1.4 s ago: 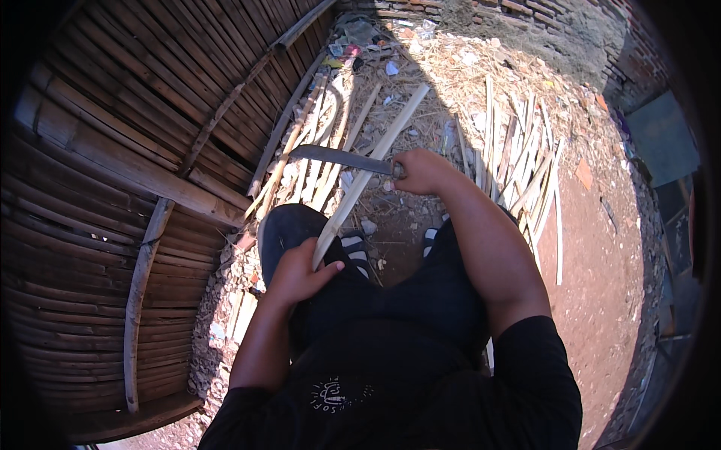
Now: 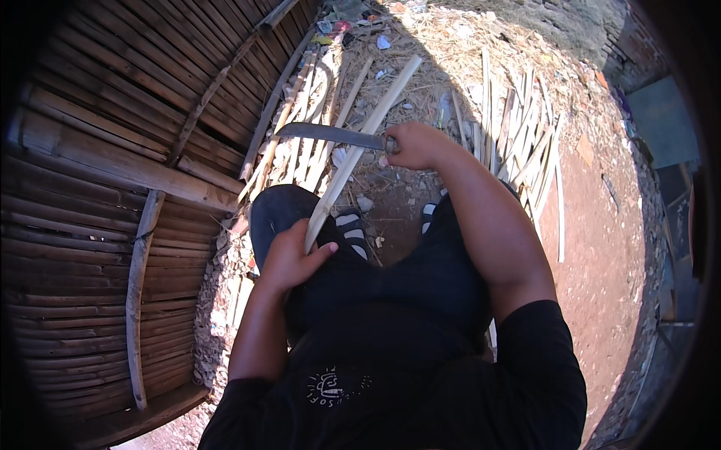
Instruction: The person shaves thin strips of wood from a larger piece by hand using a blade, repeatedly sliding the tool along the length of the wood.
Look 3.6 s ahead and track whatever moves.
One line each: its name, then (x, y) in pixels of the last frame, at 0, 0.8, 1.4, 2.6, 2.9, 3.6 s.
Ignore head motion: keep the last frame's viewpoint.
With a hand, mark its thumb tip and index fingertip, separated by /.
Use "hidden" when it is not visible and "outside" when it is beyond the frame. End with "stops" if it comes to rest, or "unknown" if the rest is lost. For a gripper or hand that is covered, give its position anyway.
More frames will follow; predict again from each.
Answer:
steel machete: (339, 135) (339, 136) hidden (338, 147) (360, 118) (350, 129)

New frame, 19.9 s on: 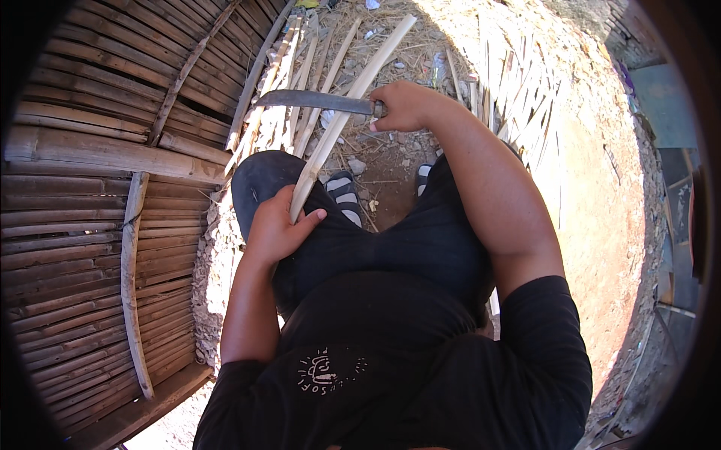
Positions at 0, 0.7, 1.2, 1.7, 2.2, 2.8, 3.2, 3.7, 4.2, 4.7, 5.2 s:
steel machete: (323, 101) (324, 99) (327, 94) (326, 100) (326, 99) (331, 87) (323, 106) (327, 92) (325, 103) stops
right hand: (376, 133)/(375, 102) (389, 115)/(395, 96) (391, 109)/(392, 93) (385, 114)/(388, 95) (385, 116)/(390, 98) (385, 112)/(388, 93) (381, 125)/(384, 106) (382, 119)/(385, 99) (381, 122)/(385, 104) stops

